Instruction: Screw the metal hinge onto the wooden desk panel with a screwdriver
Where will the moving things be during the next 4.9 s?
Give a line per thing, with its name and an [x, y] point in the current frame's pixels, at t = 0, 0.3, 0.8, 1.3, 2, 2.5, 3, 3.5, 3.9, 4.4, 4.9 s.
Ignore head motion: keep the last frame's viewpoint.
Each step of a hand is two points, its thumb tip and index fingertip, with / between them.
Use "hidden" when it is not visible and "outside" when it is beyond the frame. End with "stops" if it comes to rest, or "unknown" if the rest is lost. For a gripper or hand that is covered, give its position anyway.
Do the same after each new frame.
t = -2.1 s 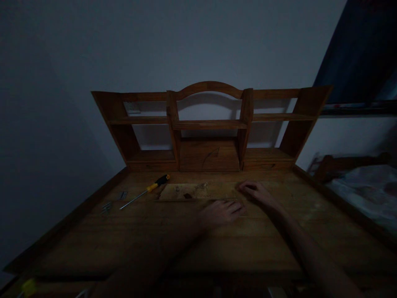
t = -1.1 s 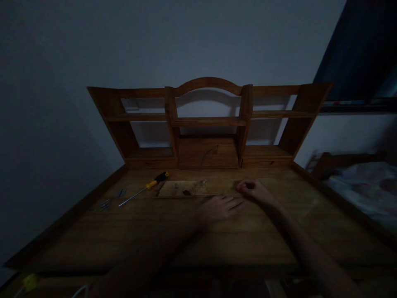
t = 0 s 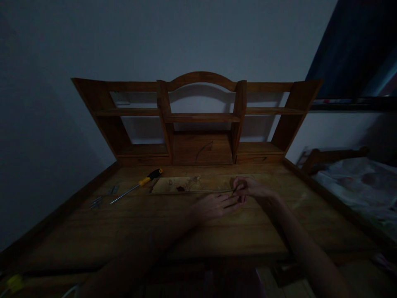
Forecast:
left hand: [229, 209]/[242, 206] [228, 208]/[241, 205] [226, 207]/[240, 204] [226, 206]/[240, 203] [227, 208]/[239, 202] [227, 206]/[242, 206] [232, 217]/[239, 198] [228, 214]/[237, 196] [228, 214]/[236, 194] stops
right hand: [235, 196]/[235, 188] [235, 196]/[236, 188] [235, 194]/[237, 188] [235, 192]/[237, 188] [236, 190]/[237, 186] [235, 190]/[240, 197] [235, 195]/[235, 198] [235, 196]/[236, 198] [234, 195]/[236, 198] [234, 196]/[235, 200] [235, 192]/[236, 195]

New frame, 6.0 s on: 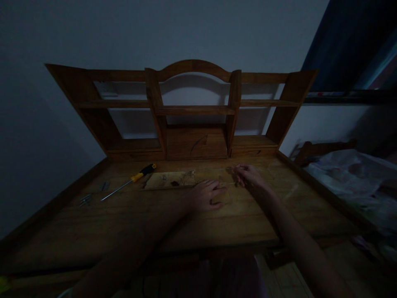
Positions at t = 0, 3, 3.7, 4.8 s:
small silver metal hinge: [104, 186] hidden [204, 169] [205, 168]
left hand: [223, 205]/[228, 189] [138, 166]/[129, 168] [209, 172]/[205, 170] [207, 170]/[206, 169]
right hand: [234, 168]/[235, 173] [241, 164]/[241, 170] [208, 167]/[209, 168] [212, 167]/[213, 168]

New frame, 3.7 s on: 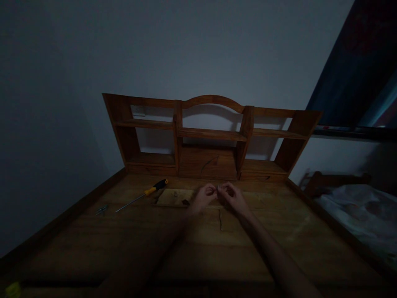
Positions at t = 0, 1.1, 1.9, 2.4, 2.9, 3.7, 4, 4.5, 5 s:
left hand: [219, 194]/[215, 192] [217, 193]/[216, 190] [216, 192]/[219, 188] [218, 191]/[218, 196] [219, 192]/[218, 196] [215, 191]/[218, 189] [214, 189]/[217, 187] [215, 192]/[221, 186] [218, 191]/[218, 189]

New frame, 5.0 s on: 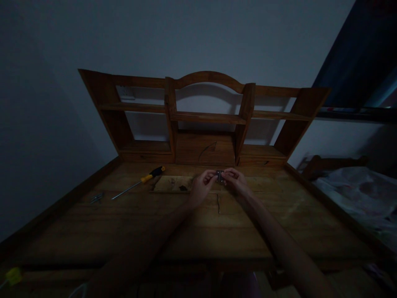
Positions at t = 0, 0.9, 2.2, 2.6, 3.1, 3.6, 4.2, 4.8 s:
small silver metal hinge: [220, 177] [226, 190] stops
left hand: [217, 176]/[217, 174] [217, 183]/[220, 182] [222, 191]/[222, 190] stops
right hand: [223, 175]/[224, 173] [225, 188]/[224, 188] [228, 192]/[227, 190] [229, 193]/[227, 189] [231, 193]/[229, 190] [230, 194]/[228, 189] [227, 190]/[228, 191] [226, 188]/[227, 189]

